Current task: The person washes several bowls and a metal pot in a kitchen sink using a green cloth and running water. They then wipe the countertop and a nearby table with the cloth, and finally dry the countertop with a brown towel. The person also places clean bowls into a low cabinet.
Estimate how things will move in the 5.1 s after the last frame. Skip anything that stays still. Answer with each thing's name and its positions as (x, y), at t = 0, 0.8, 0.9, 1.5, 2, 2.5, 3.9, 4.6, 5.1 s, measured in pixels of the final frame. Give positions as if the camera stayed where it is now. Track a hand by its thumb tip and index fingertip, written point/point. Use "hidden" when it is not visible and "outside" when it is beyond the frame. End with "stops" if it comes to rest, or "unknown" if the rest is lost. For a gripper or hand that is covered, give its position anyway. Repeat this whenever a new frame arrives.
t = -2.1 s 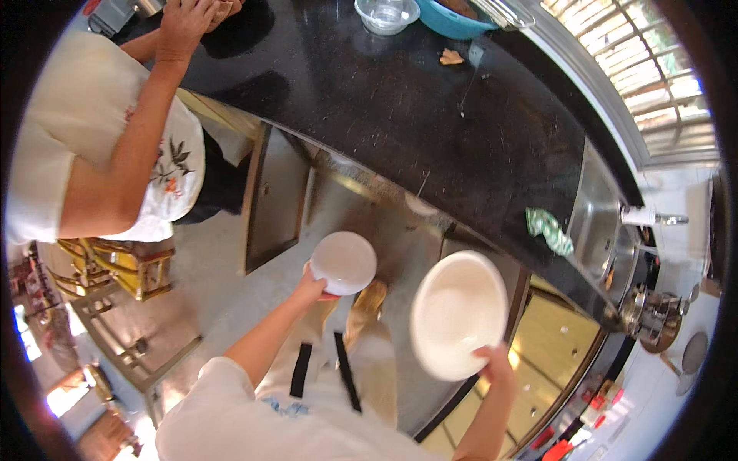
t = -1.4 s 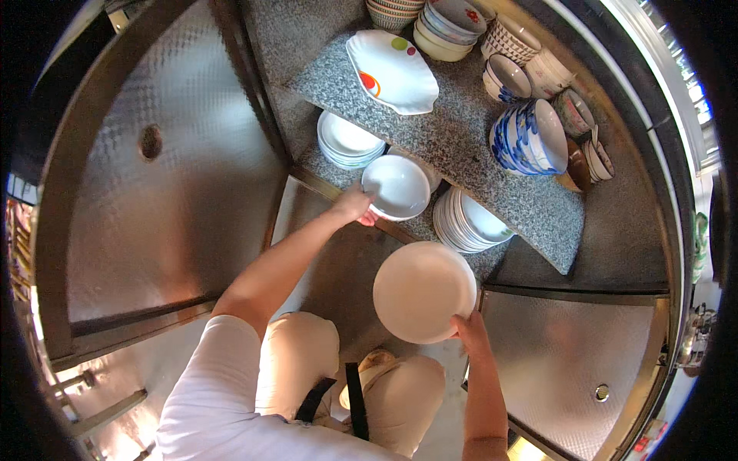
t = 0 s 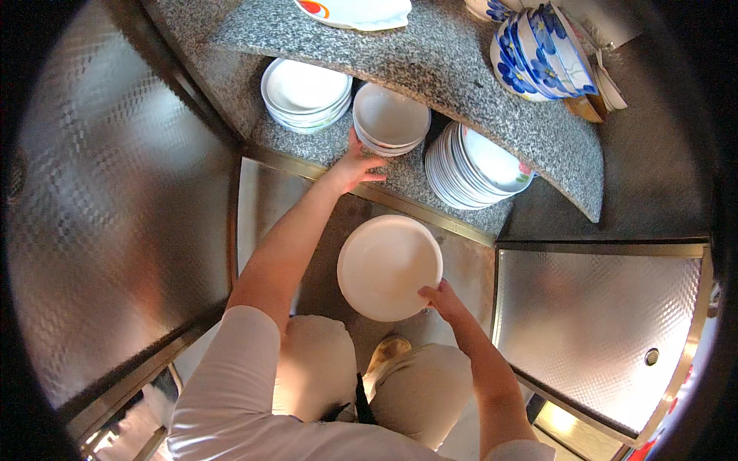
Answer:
white bowl with thin blue rim: (391, 114) (391, 114) (394, 118) (391, 121) (384, 167) (376, 258) (369, 259) (386, 166) (385, 150)
large cream dish: (390, 267) (369, 262) (370, 263) (368, 261) (368, 261) (368, 261) (363, 258) (376, 180) (375, 163)
small stack of white bowls: (390, 129) (390, 129) (391, 127) (388, 127) (382, 170) (375, 266) (368, 264) (382, 175) (383, 158)
left hand: (381, 160)/(357, 125) (369, 111)/(366, 113) (369, 112)/(365, 112) (366, 117)/(362, 111) (358, 158)/(361, 156) (351, 266)/(351, 232) (337, 278)/(334, 261) (344, 200)/(343, 190) (347, 184)/(345, 177)
right hand: (420, 289)/(418, 280) (393, 282)/(393, 274) (393, 281)/(394, 273) (439, 135)/(427, 134) (406, 194)/(414, 166) (393, 276)/(400, 247) (390, 278)/(396, 265) (413, 200)/(417, 187) (416, 211)/(416, 200)

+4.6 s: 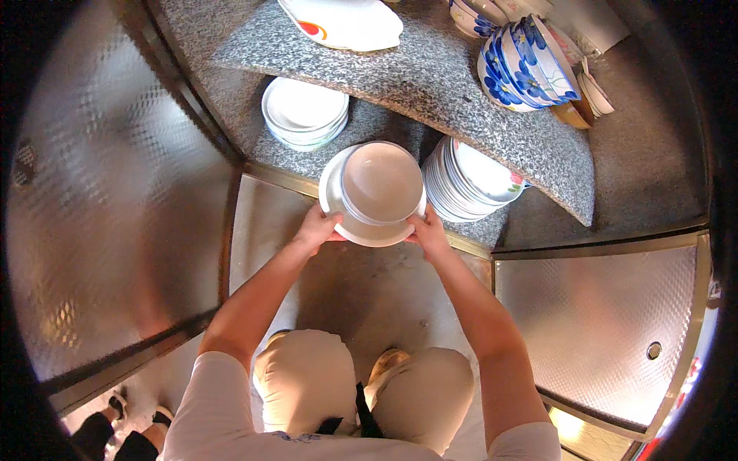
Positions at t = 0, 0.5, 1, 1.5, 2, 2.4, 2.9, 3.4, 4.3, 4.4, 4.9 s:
white bowl with thin blue rim: (382, 182) (380, 167) (383, 156) (385, 158) (382, 144) (385, 133) (391, 130) (427, 115) hidden hidden hidden
large cream dish: (372, 196) (371, 180) (373, 170) (375, 171) (373, 159) (379, 148) (383, 143) (398, 156) (398, 156) (398, 156) hidden
small stack of white bowls: (378, 191) (378, 175) (380, 164) (382, 166) (378, 153) (383, 143) (388, 140) (426, 123) hidden hidden hidden
yellow cabinet door with steel lining: (119, 207) (119, 207) (119, 207) (119, 207) (119, 207) (119, 207) (119, 207) (119, 207) (189, 189) (229, 163) (319, 172)
yellow cabinet door with steel lining: (597, 332) (597, 332) (597, 332) (597, 332) (597, 332) (597, 332) (597, 332) (597, 332) (553, 340) (547, 333) (520, 257)
left hand: (342, 216)/(341, 207) (344, 201)/(342, 194) (349, 190)/(349, 187) (349, 193)/(349, 189) (345, 170)/(345, 173) (354, 158)/(353, 164) (358, 164)/(357, 162) (429, 244)/(438, 211) (103, 319)/(121, 295) (178, 280)/(207, 226) (469, 150)/(435, 69)
right hand: (408, 216)/(412, 202) (412, 225)/(411, 215) (417, 214)/(414, 197) (424, 214)/(422, 197) (420, 231)/(419, 223) (484, 214)/(450, 212) (482, 213)/(451, 206) (555, 317)/(565, 299) (594, 380)/(594, 370) (579, 372)/(577, 363) (609, 283)/(592, 237)

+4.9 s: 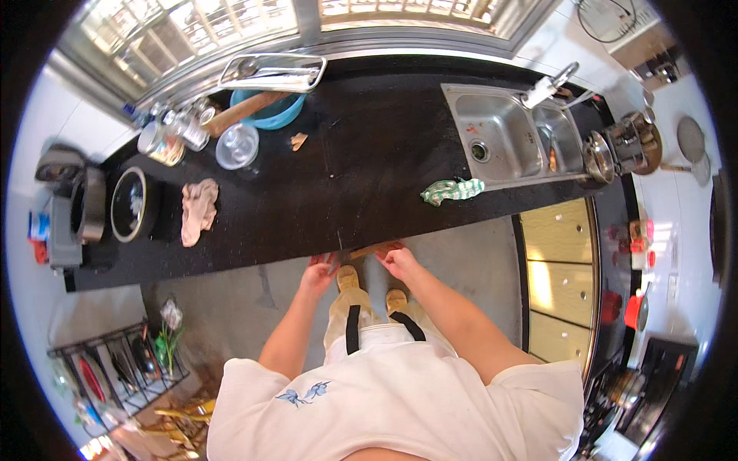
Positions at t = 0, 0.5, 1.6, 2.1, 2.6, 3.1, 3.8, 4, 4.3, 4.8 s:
green striped cloth: (452, 190) (452, 190) (558, 199) (573, 176) (568, 179) (542, 174) (532, 149) (530, 162) (556, 185) (605, 278)
two-handled steel pot: (598, 157) (598, 157) (598, 157) (586, 151) (568, 142) (530, 134) (548, 155) (565, 170) (589, 197) (602, 300)
left hand: (328, 266)/(321, 245) (383, 242)/(386, 236) (534, 172)/(535, 171) (563, 173)/(561, 172) (549, 159)/(542, 161) (492, 170)/(489, 141) (524, 187)/(515, 177) (537, 197)/(533, 192) (554, 210)/(553, 210) (571, 285)/(567, 286)
right hand: (385, 257)/(383, 242) (451, 207)/(450, 198) (556, 194)/(561, 186) (577, 169)/(574, 172) (567, 173)/(563, 170) (546, 168)/(539, 162) (538, 155)/(534, 138) (532, 163)/(531, 153) (551, 195)/(554, 183) (596, 284)/(596, 276)

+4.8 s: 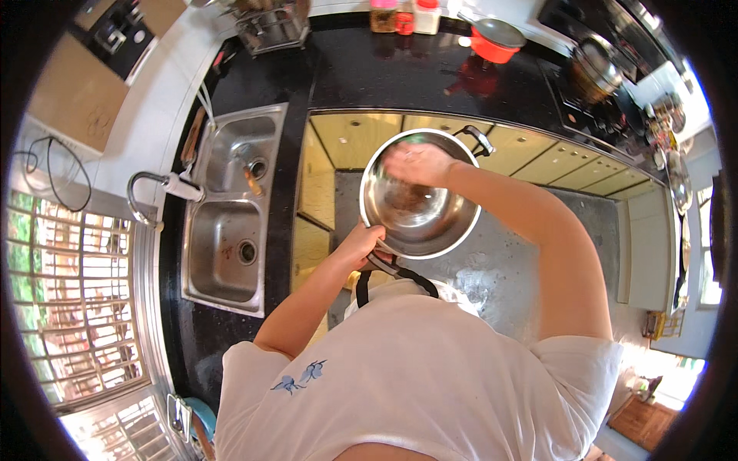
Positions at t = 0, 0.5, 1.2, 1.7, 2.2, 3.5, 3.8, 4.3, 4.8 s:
green striped cloth: (400, 153) (532, 206) (639, 239) (660, 221) (631, 213) (594, 170) (593, 168) (618, 216) (633, 225)
two-handled steel pot: (421, 194) (578, 232) (614, 201) (632, 222) (628, 180) (583, 205) (573, 215) (569, 222) (587, 195)
yellow cabinet door with three vents: hidden hidden (598, 171) (598, 171) (598, 171) (574, 174) (579, 174) (598, 192) (613, 198)
left hand: (385, 232)/(388, 232) (523, 215)/(520, 237) (572, 207)/(570, 210) (600, 231)/(600, 237) (606, 202)/(610, 211) (579, 238)/(582, 238) (568, 246)/(571, 245) (560, 253)/(563, 252) (572, 200)/(576, 206)
right hand: (408, 168)/(395, 165) (531, 215)/(532, 200) (636, 240)/(643, 237) (664, 218)/(664, 209) (636, 209)/(629, 204) (594, 162)/(593, 159) (595, 160)/(594, 157) (620, 210)/(618, 205) (631, 223)/(633, 218)

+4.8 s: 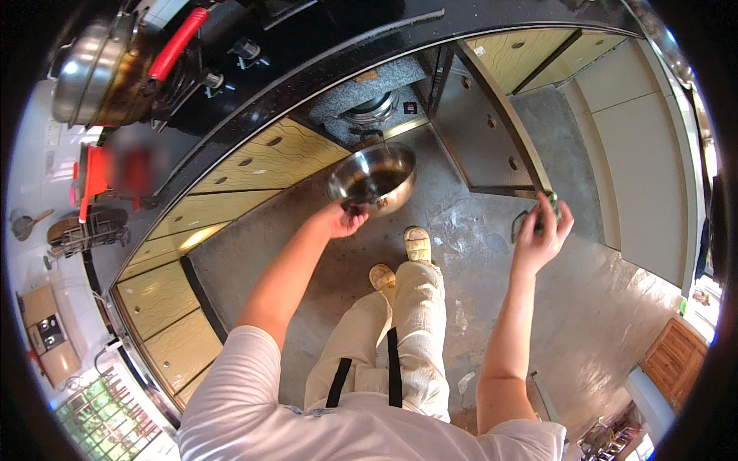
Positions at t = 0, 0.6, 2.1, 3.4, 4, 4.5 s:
green striped cloth: (537, 217) (396, 170) (429, 170) (192, 427) (209, 443) (208, 433)
two-handled steel pot: (372, 180) (377, 120) (358, 122) hidden hidden hidden
yellow cabinet door with three vents: (494, 127) (497, 132) (432, 136) hidden hidden hidden
left hand: (354, 199)/(363, 209) (359, 136)/(375, 152) (315, 320)/(305, 320) (190, 432)/(195, 434) (212, 446)/(211, 450) (211, 435)/(208, 436)
right hand: (530, 209)/(534, 195) (400, 133)/(415, 139) (420, 145)/(421, 146) (189, 422)/(187, 422) (202, 436)/(201, 437) (215, 439)/(209, 435)

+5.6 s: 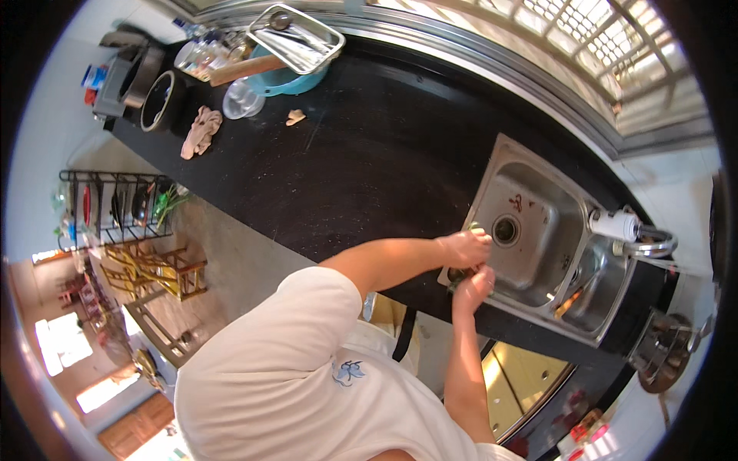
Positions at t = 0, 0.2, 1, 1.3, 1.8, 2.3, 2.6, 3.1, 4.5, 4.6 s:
green striped cloth: (465, 263) (443, 246) (377, 108) (431, 94) (498, 135) (456, 232) (478, 288) (380, 236) (331, 225) (322, 228)
left hand: (475, 265)/(477, 257) (446, 244)/(444, 237) (361, 114)/(358, 95) (431, 97)/(412, 71) (500, 156)/(499, 121) (450, 268)/(461, 228) (456, 298)/(474, 279) (346, 246)/(370, 229) (303, 221)/(325, 222) (283, 237)/(308, 224)
right hand: (471, 270)/(479, 263) (445, 259)/(453, 244) (358, 122)/(360, 103) (415, 101)/(420, 82) (480, 149)/(496, 134) (439, 259)/(455, 237) (472, 296)/(474, 288) (379, 267)/(378, 245) (328, 243)/(333, 231) (316, 245)/(323, 228)

